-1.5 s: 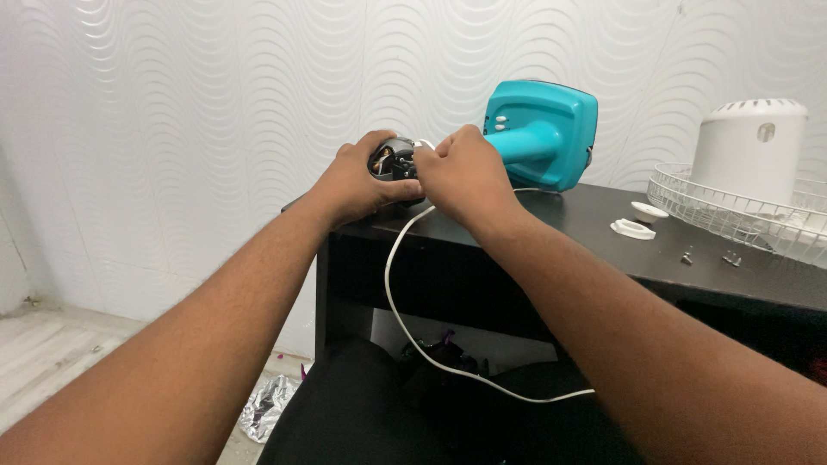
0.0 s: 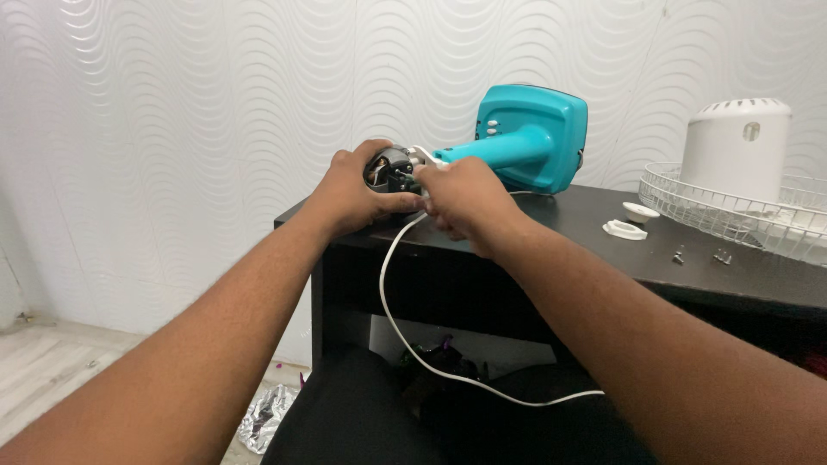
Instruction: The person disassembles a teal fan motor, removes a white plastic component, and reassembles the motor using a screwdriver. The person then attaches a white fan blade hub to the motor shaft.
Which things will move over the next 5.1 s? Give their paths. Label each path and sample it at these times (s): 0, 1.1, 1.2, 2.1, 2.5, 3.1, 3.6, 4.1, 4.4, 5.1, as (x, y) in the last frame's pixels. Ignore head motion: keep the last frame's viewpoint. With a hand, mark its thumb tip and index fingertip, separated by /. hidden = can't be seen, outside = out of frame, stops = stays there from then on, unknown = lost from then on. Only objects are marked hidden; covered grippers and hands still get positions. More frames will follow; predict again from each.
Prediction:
gray fan motor on teal stand: (392, 174) (397, 175) (399, 176) (422, 175) (443, 173) (455, 178) (419, 175) stops
green-handled screwdriver: (413, 183) (417, 182) (418, 183) (523, 174) (481, 208) (509, 210) hidden hidden hidden hidden
round white slotted motor plate: hidden hidden hidden (814, 236) (814, 236) (814, 236) (814, 236) (817, 229) outside (536, 35)
white cylindrical motor housing: (734, 156) (734, 156) (734, 156) (734, 156) (734, 156) (734, 156) (734, 156) (734, 156) (691, 160) (682, 158)
left hand: (421, 209)/(386, 148) (424, 219)/(393, 145) (426, 219)/(395, 147) (431, 241)/(441, 165) (464, 212)/(442, 130) (468, 228)/(422, 169) (436, 221)/(392, 170) (447, 205)/(396, 156) (439, 196)/(384, 156) (440, 205)/(392, 139)
right hand: (420, 175)/(424, 202) (429, 190)/(425, 196) (430, 183)/(422, 196) (524, 197)/(506, 192) (483, 212)/(490, 224) (504, 212)/(495, 220) outside (776, 215)/(810, 214) outside (501, 10)/(523, 30)

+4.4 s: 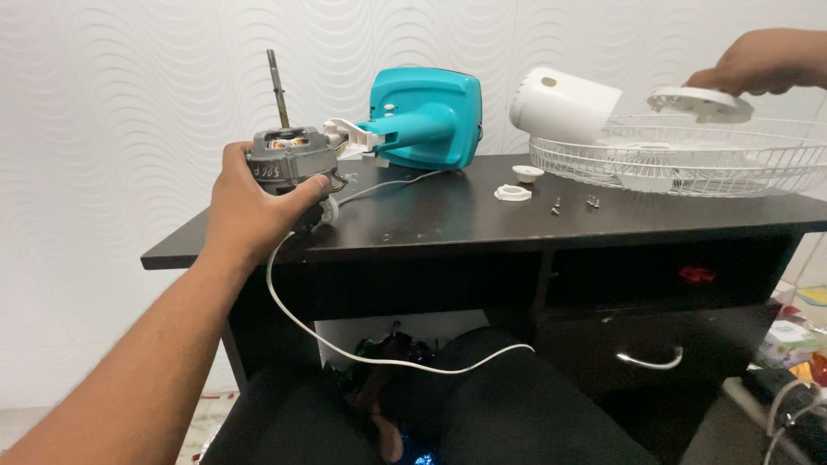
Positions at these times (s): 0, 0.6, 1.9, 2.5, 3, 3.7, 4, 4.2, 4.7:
gray fan motor on teal stand: (293, 167) (294, 165) (272, 175) (264, 170) (276, 194) (270, 197) (267, 197) (266, 200) (270, 188)
green-handled screwdriver: hidden hidden (361, 99) (347, 112) (322, 121) (321, 127) (324, 118) (333, 119) (331, 120)
round white slotted motor plate: (699, 103) outside (270, 135) (258, 123) (270, 139) stops
left hand: (323, 183)/(258, 151) (324, 193)/(260, 131) (299, 199)/(230, 132) (280, 198)/(246, 118) (278, 210)/(271, 186) (269, 203)/(270, 188) (268, 202)/(271, 184) (270, 200)/(278, 177) (278, 190)/(293, 170)
right hand: (689, 89)/(722, 99) outside (323, 105)/(344, 121) (304, 135)/(323, 104) (286, 167)/(302, 138) (287, 168)/(300, 142) (283, 162)/(304, 131) (280, 169)/(319, 130) (283, 164)/(313, 137)

